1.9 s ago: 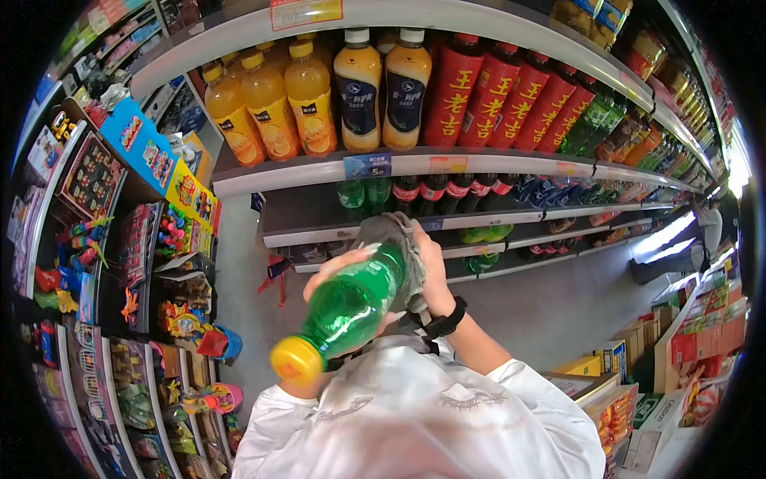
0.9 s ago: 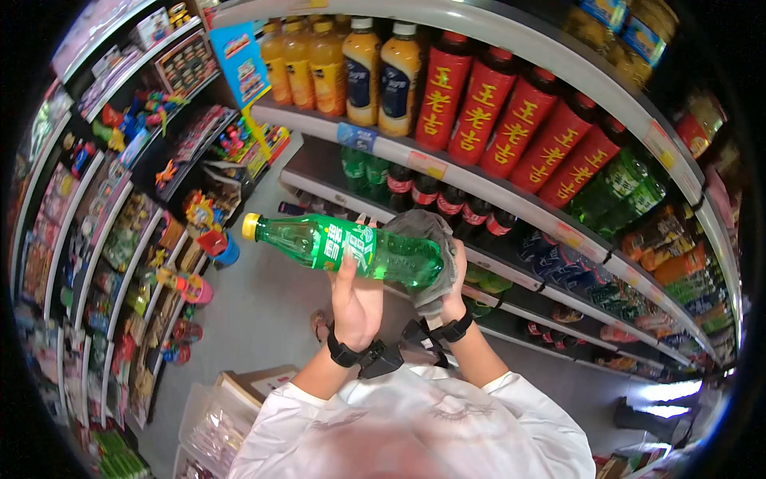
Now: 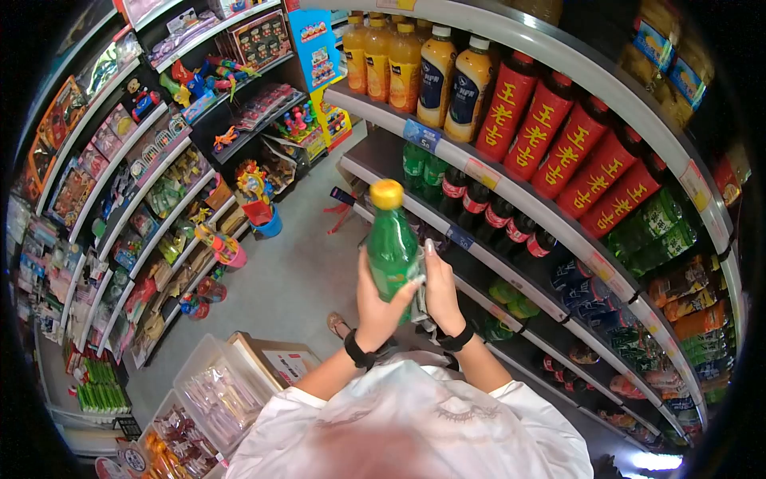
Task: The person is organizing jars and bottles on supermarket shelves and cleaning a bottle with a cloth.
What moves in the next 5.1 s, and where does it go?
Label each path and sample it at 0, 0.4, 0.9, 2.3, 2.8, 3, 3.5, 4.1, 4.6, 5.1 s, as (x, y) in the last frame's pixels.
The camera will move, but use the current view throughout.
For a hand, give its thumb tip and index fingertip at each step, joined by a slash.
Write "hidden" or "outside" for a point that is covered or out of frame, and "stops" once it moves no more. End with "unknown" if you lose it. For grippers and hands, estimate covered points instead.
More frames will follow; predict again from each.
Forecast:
green Sprite bottle with yellow cap: (393, 251) (391, 246) (444, 277) (474, 288) (400, 236) (446, 259) (499, 284) (409, 343) (291, 459) outside
gray cleaning cloth: (421, 287) (420, 238) (461, 218) (490, 229) (492, 258) (512, 259) (540, 275) (460, 301) (319, 426) outside
left hand: (413, 280)/(373, 241) (418, 277)/(362, 235) (450, 311)/(413, 242) (417, 324)/(449, 313) (361, 295)/(413, 289) (402, 329)/(425, 299) (443, 341)/(467, 317) (366, 389)/(409, 373) (344, 471)/(316, 453) outside
right hand: (431, 247)/(417, 257) (447, 235)/(429, 233) (491, 237)/(471, 200) (571, 218)/(528, 206) (550, 234)/(503, 219) (555, 244)/(524, 230) (568, 284)/(555, 262) (476, 319)/(437, 264) (294, 415)/(272, 382) outside/(292, 475)

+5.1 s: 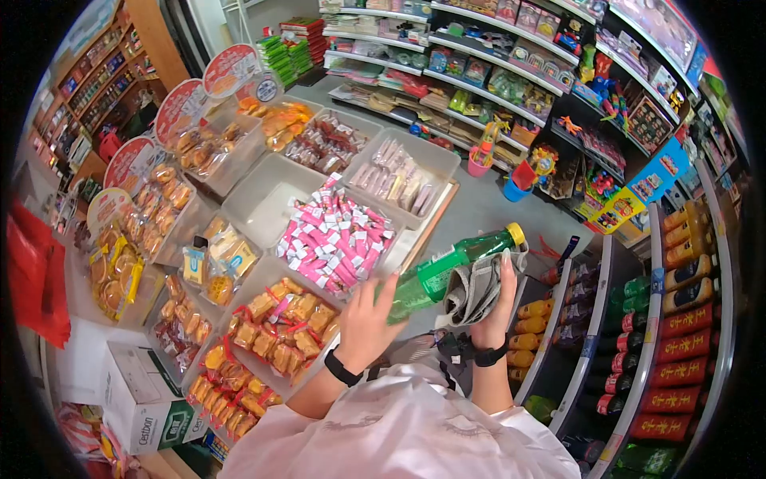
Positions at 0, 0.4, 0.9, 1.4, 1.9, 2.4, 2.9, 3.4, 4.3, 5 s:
green Sprite bottle with yellow cap: (443, 271) (403, 273) (394, 245) (396, 245) (341, 220) (338, 227) (336, 225) (365, 232) (401, 212) (354, 180)
gray cleaning cloth: (474, 291) (413, 321) (417, 294) (446, 235) (371, 248) (347, 262) (369, 251) (447, 297) (520, 255) (403, 219)
left hand: (401, 317)/(393, 276) (390, 339)/(364, 295) (389, 325)/(377, 271) (361, 306)/(392, 295) (358, 270)/(356, 254) (337, 270)/(325, 262) (337, 258)/(320, 255) (453, 328)/(455, 293) (390, 243)/(382, 215) (362, 207)/(343, 204)
right hand: (506, 260)/(497, 244) (420, 303)/(437, 266) (416, 278)/(423, 235) (458, 195)/(403, 193) (371, 217)/(355, 225) (348, 237)/(342, 244) (379, 227)/(364, 234) (460, 294)/(442, 286) (534, 248)/(517, 240) (406, 203)/(396, 205)

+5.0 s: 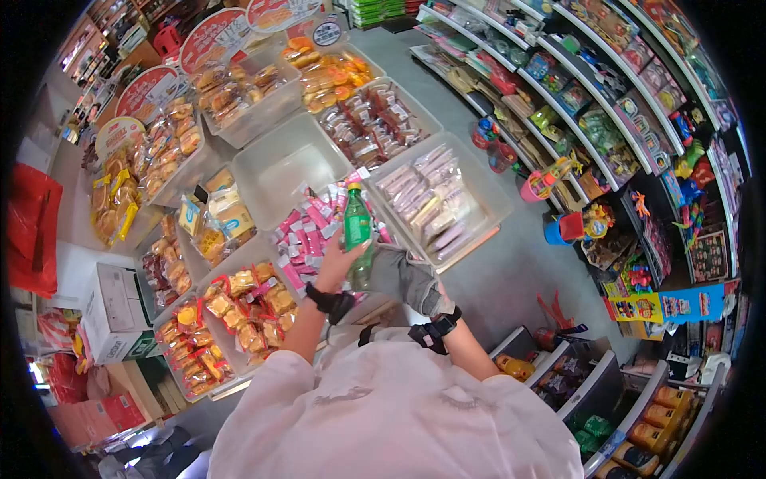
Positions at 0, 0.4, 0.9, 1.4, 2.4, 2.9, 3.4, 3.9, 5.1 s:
green Sprite bottle with yellow cap: (358, 234) (363, 215) (409, 226) (489, 319) hidden hidden hidden hidden hidden
green Sprite bottle with yellow cap: (597, 426) (597, 426) (597, 426) (597, 426) (603, 422) (606, 420) (596, 408) (623, 390) (547, 462)
gray cleaning cloth: (407, 280) (427, 256) (492, 303) (563, 416) (597, 428) (593, 415) (605, 407) (584, 423) outside
left hand: (367, 246)/(351, 225) (385, 231)/(352, 209) (433, 253)/(425, 231) (562, 389)/(569, 383) (602, 417)/(606, 424) (610, 406)/(616, 416) (601, 401)/(602, 406) (619, 391)/(628, 386) (550, 474)/(578, 471)
right hand: (419, 261)/(407, 259) (438, 231)/(421, 234) (511, 289)/(501, 286) (574, 423)/(578, 409) (600, 441)/(601, 436) (597, 427)/(595, 424) (611, 417)/(612, 411) (579, 440)/(587, 434) outside/(536, 478)

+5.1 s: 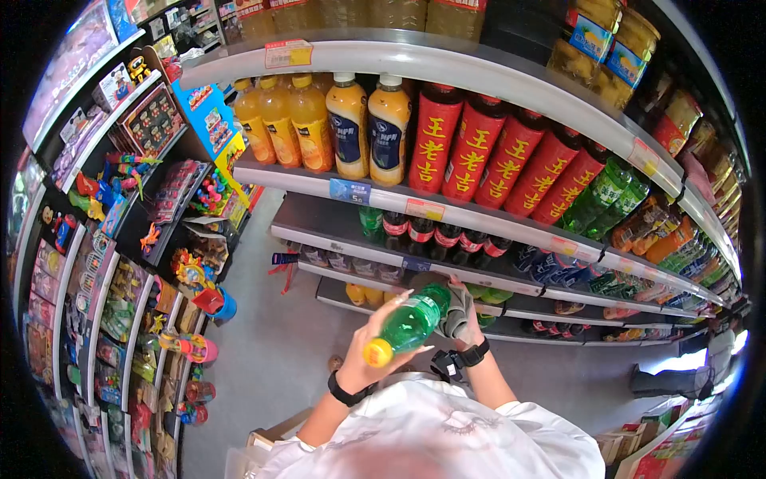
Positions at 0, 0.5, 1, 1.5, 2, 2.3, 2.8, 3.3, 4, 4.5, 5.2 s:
green Sprite bottle with yellow cap: (413, 321) (352, 312) (261, 279) (236, 287) (315, 284) (329, 279) (318, 279) (323, 277) (361, 287) (414, 293) (455, 289)
gray cleaning cloth: (455, 314) (382, 275) (346, 289) (333, 308) (394, 310) (370, 313) (374, 307) (370, 312) (387, 330) (493, 296) (464, 305)
left hand: (423, 348)/(400, 302) (353, 342)/(347, 305) (286, 302)/(265, 265) (253, 308)/(243, 267) (296, 302)/(307, 282) (318, 316)/(329, 292) (274, 312)/(302, 276) (281, 306)/(280, 284) (317, 323)/(317, 322) (336, 303)/(349, 319) (383, 326)/(401, 341)
right hand: (454, 281)/(442, 283) (396, 265)/(390, 262) (360, 270)/(358, 264) (349, 282)/(336, 273) (359, 303)/(373, 287) (339, 309)/(354, 288) (337, 303)/(349, 284) (373, 290)/(359, 276) (406, 309)/(401, 287) (486, 307)/(485, 289) (445, 316)/(443, 293)

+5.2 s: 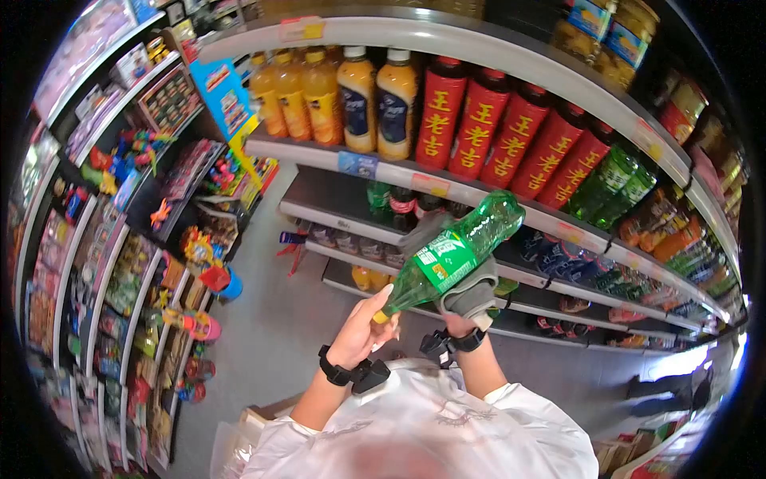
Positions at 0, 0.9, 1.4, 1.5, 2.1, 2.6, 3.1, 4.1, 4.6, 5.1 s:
green Sprite bottle with yellow cap: (452, 255) (348, 305) (326, 454) outside outside outside outside outside outside outside
gray cleaning cloth: (464, 281) (377, 308) (338, 389) (346, 431) outside outside outside outside outside outside
left hand: (379, 292)/(396, 310) (330, 399)/(305, 394) outside outside outside outside outside outside outside outside
right hand: (445, 291)/(445, 268) (387, 303)/(364, 300) (333, 393)/(320, 389) (320, 429)/(313, 428) outside outside outside outside outside outside

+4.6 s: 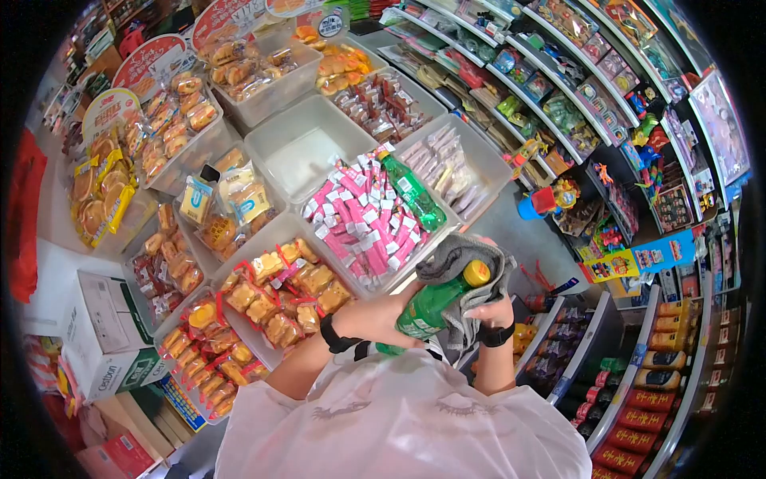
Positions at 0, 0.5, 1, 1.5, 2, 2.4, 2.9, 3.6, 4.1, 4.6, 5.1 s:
green Sprite bottle with yellow cap: (431, 305) (434, 237) (394, 198) (394, 198) (401, 208) (401, 208) hidden hidden hidden hidden hidden
green Sprite bottle with yellow cap: (612, 364) (612, 364) (612, 364) (612, 364) (612, 364) (612, 364) (612, 364) hidden hidden (611, 351) (608, 347)
gray cleaning cloth: (467, 285) (472, 219) (471, 237) (447, 256) (488, 317) (557, 359) (595, 366) (619, 353) (618, 353) (617, 348) (614, 346)
left hand: (421, 343)/(432, 282) (445, 263)/(419, 220) (415, 189)/(403, 187) (415, 214)/(401, 204) (484, 285)/(484, 277) (541, 339)/(542, 335) (578, 346)/(578, 346) (607, 352)/(617, 357) (601, 356)/(602, 362) (605, 352)/(608, 356) (600, 347)/(607, 347)
right hand: (466, 308)/(472, 235) (472, 213)/(486, 194) (472, 229)/(474, 214) (446, 252)/(447, 228) (492, 309)/(499, 297) (563, 353)/(565, 352) (602, 362)/(599, 368) (625, 347)/(619, 370) (624, 347)/(619, 371) (620, 340)/(623, 363) (616, 341)/(624, 359)

